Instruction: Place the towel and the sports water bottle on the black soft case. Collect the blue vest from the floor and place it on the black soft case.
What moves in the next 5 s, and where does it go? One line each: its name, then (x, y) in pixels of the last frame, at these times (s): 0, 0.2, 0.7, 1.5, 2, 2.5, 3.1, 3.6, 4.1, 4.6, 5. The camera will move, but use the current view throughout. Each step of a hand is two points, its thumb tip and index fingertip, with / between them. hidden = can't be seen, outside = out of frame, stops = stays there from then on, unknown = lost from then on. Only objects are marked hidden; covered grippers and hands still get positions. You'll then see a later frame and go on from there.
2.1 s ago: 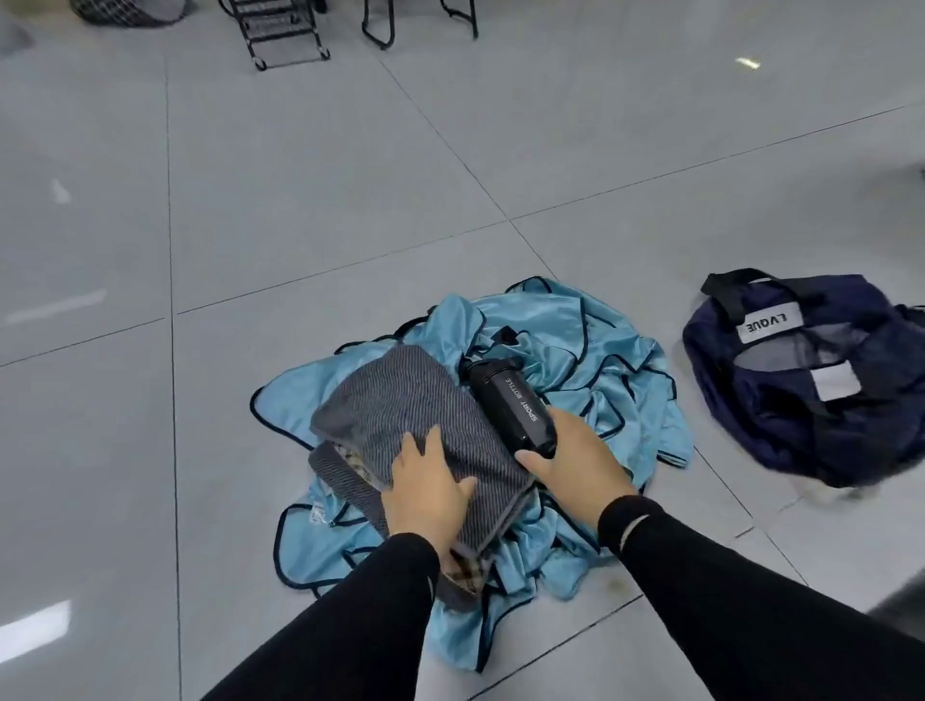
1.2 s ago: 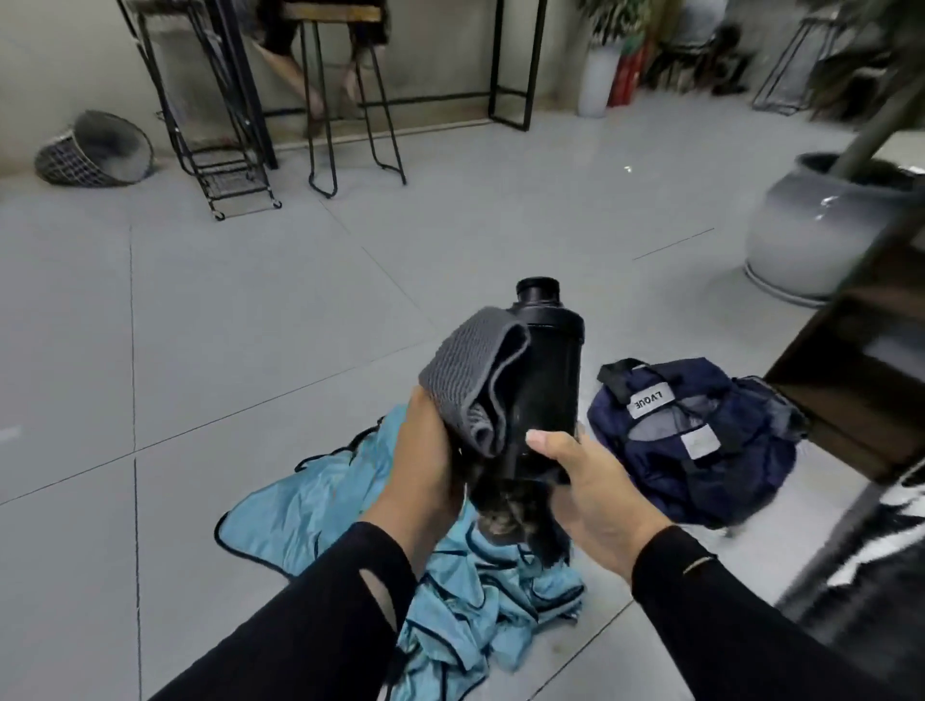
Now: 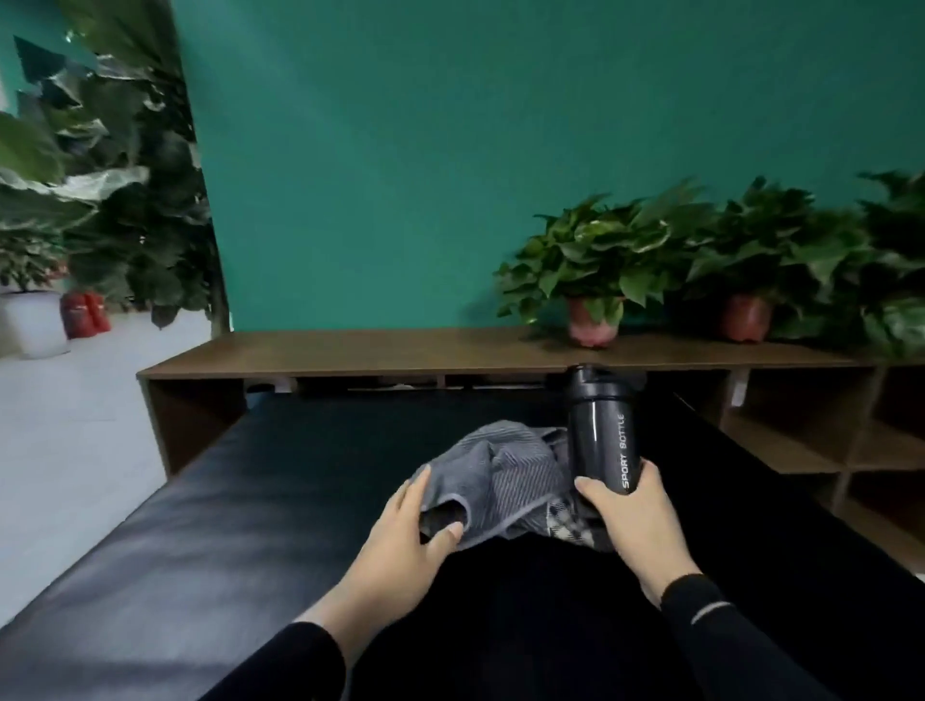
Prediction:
gray striped towel: (506, 484) (537, 463) (589, 417) stops
black sports water bottle: (603, 434) (619, 414) (631, 386) stops
left hand: (461, 519)/(429, 460) (521, 504)/(493, 452) (575, 432)/(554, 422) (580, 426)/(559, 404) (533, 415)/(549, 429) (405, 529)/(414, 519) outside outside outside outside outside
right hand: (573, 484)/(606, 461) (602, 452)/(631, 432) (628, 411)/(666, 383) (633, 389)/(665, 368) (542, 429)/(534, 407) (406, 559)/(399, 516) outside outside outside outside outside

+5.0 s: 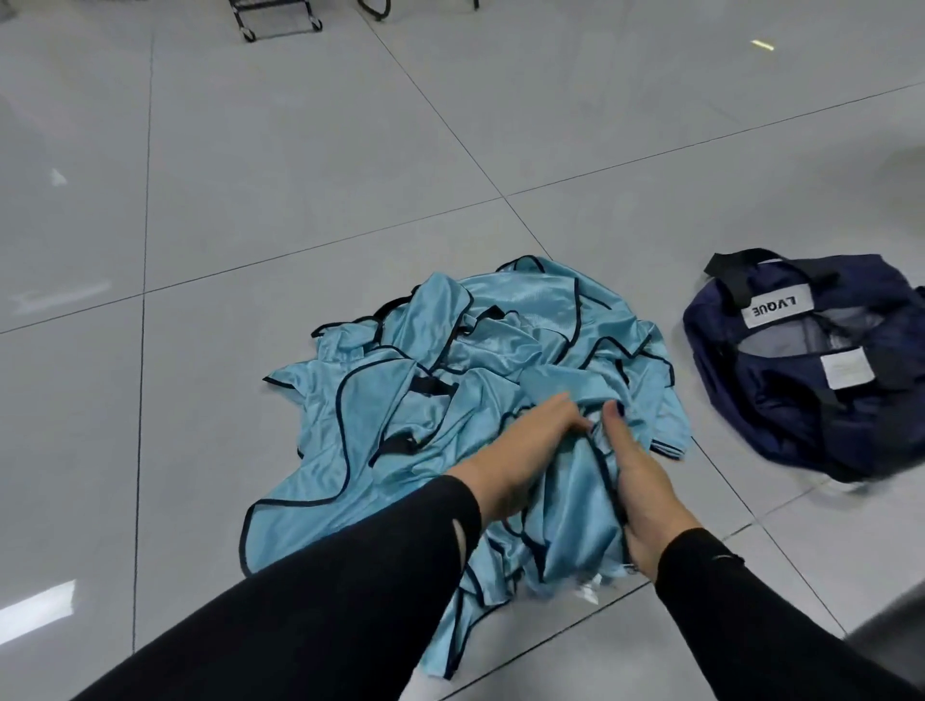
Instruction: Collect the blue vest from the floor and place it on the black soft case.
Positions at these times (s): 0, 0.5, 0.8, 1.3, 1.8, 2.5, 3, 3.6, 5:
small bunch of light blue vests: (513, 484) (488, 504) (524, 480) (735, 346) hidden hidden hidden hidden hidden
left hand: (594, 429)/(602, 430) (417, 511)/(416, 513) (547, 454)/(561, 467) (702, 330)/(664, 330) unknown
right hand: (587, 412)/(562, 432) (545, 526)/(546, 500) (557, 482)/(538, 484) (627, 379)/(589, 332) unknown

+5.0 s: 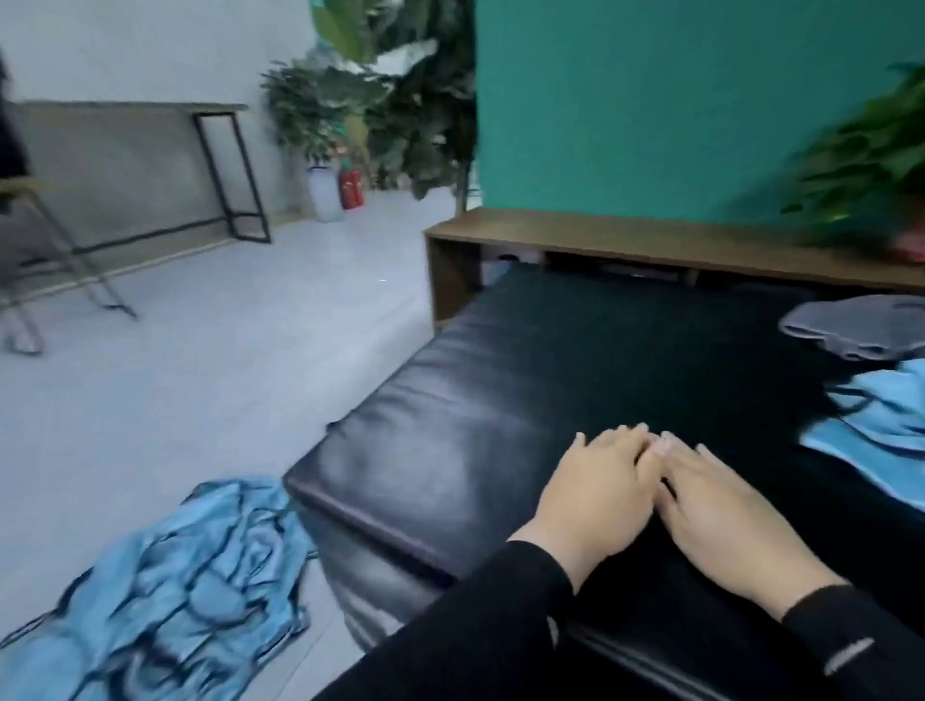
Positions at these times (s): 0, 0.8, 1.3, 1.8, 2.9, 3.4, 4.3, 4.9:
large bunch of light blue vests: (181, 593) (181, 593) (106, 597) (124, 607) outside outside outside outside
left hand: (651, 444)/(656, 437) (40, 699)/outside outside (147, 634)/(147, 637) (77, 503)/(100, 504) outside outside outside
right hand: (647, 472)/(621, 428) (193, 599)/(215, 569) (211, 670)/(236, 600) (236, 592)/(221, 593) (80, 491)/(73, 484) outside outside outside

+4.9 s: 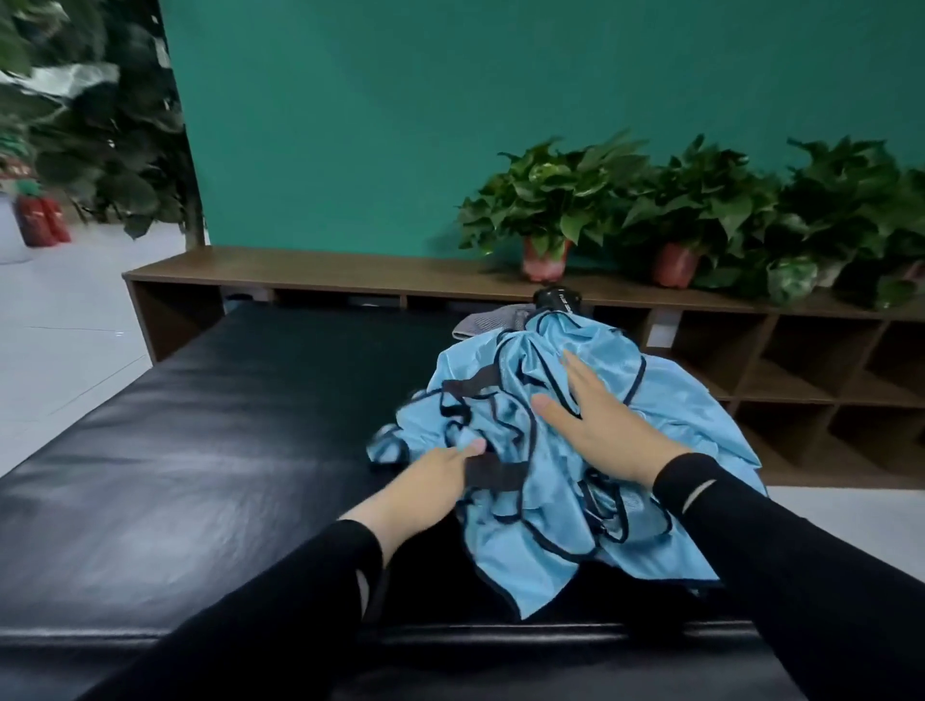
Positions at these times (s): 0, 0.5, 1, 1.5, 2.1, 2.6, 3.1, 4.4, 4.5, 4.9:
large bunch of light blue vests: (556, 448) (547, 452) (358, 492) hidden hidden hidden hidden (654, 514) (646, 515) (573, 501)
light blue vest with black trim: outside outside outside outside outside outside outside (538, 375) (542, 366) (553, 359)
left hand: (479, 448)/(482, 484) (461, 456)/(470, 458) (225, 435)/(235, 430) outside outside outside outside (508, 491)/(499, 461) (531, 497)/(528, 474) (439, 474)/(446, 487)
right hand: (532, 397)/(556, 352) (540, 414)/(523, 344) (264, 404)/(265, 386) outside outside outside outside (575, 366)/(590, 333) (580, 366)/(584, 340) (598, 338)/(613, 331)

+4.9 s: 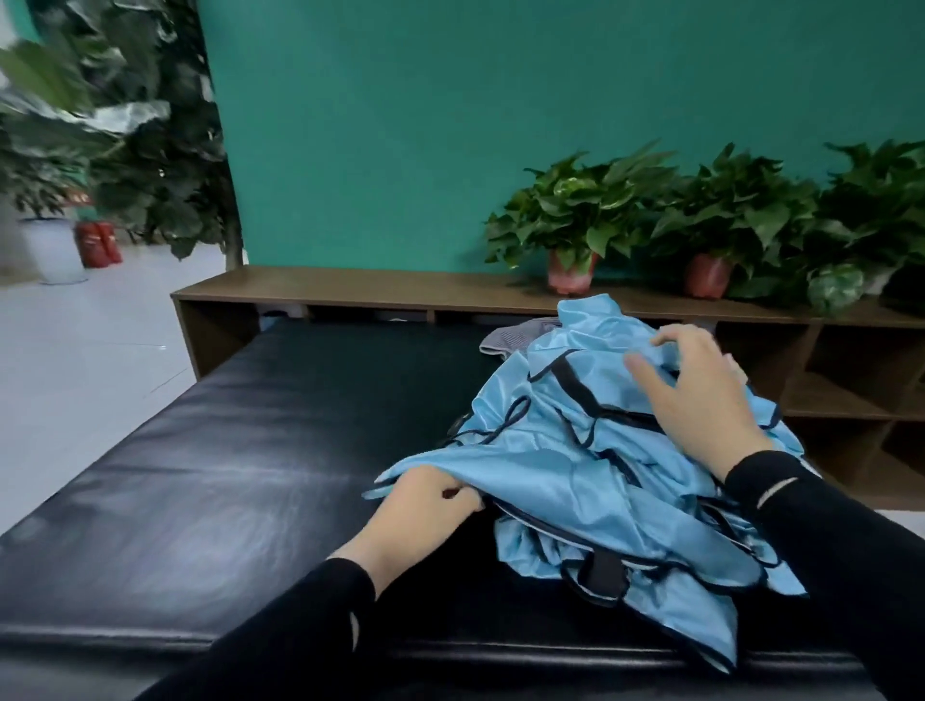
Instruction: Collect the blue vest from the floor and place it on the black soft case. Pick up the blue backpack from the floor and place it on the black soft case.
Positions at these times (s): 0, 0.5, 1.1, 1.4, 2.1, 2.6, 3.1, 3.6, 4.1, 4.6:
large bunch of light blue vests: (607, 520) (552, 424) stops
navy blue backpack: (162, 550) (162, 550) (162, 550) (162, 550) (154, 565) outside outside outside outside (72, 340)
left hand: (470, 490)/(477, 503) (299, 473)/(324, 459) outside outside outside outside outside outside outside outside
right hand: (629, 355)/(645, 347) (315, 475)/(296, 474) outside outside (79, 658)/(97, 634) outside outside outside outside (266, 251)/(260, 259)

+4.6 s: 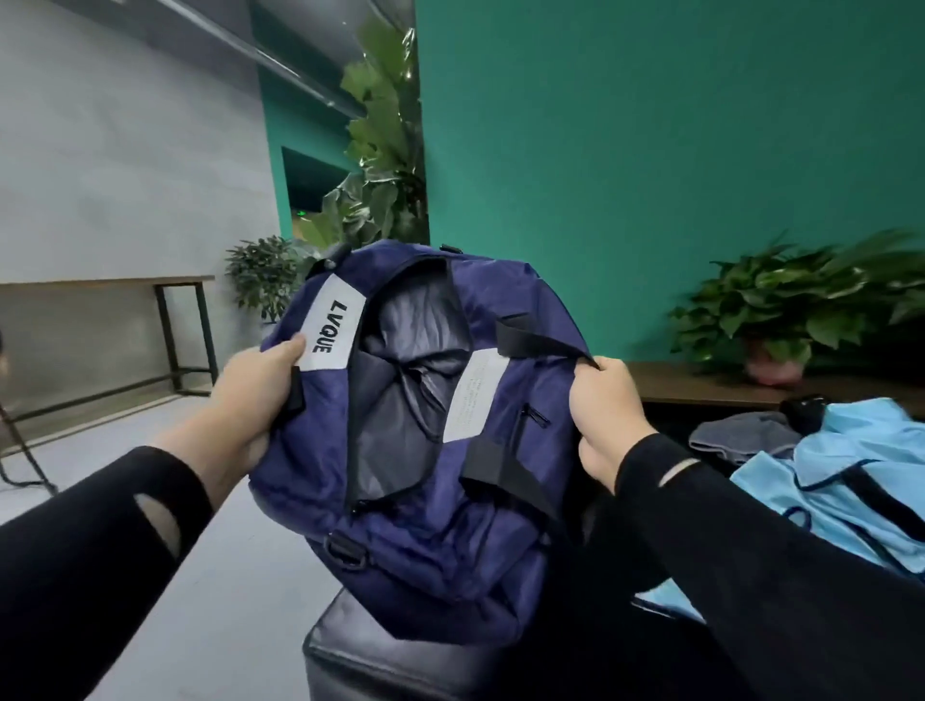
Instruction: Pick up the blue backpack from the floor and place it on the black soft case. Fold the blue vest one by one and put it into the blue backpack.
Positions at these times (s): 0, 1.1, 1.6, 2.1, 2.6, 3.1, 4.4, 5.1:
light blue vest with black trim: (867, 463) (867, 463) (867, 463) (867, 463) (867, 463) (867, 463) outside (614, 555)
navy blue backpack: (426, 434) (541, 464) (546, 478) (546, 470) (536, 454) (527, 442) stops
left hand: (309, 340)/(316, 351) (516, 467)/(513, 483) (519, 468)/(505, 452) (511, 452)/(492, 457) (516, 409)/(506, 427) (589, 503)/(595, 505) (878, 450)/(862, 472) (556, 525)/(556, 526)
right hand: (577, 369)/(561, 373) (529, 479)/(533, 486) (548, 446)/(580, 464) (551, 463)/(568, 433) (555, 422)/(564, 430) (578, 521)/(574, 504) (861, 555)/(856, 544) (636, 569)/(647, 516)

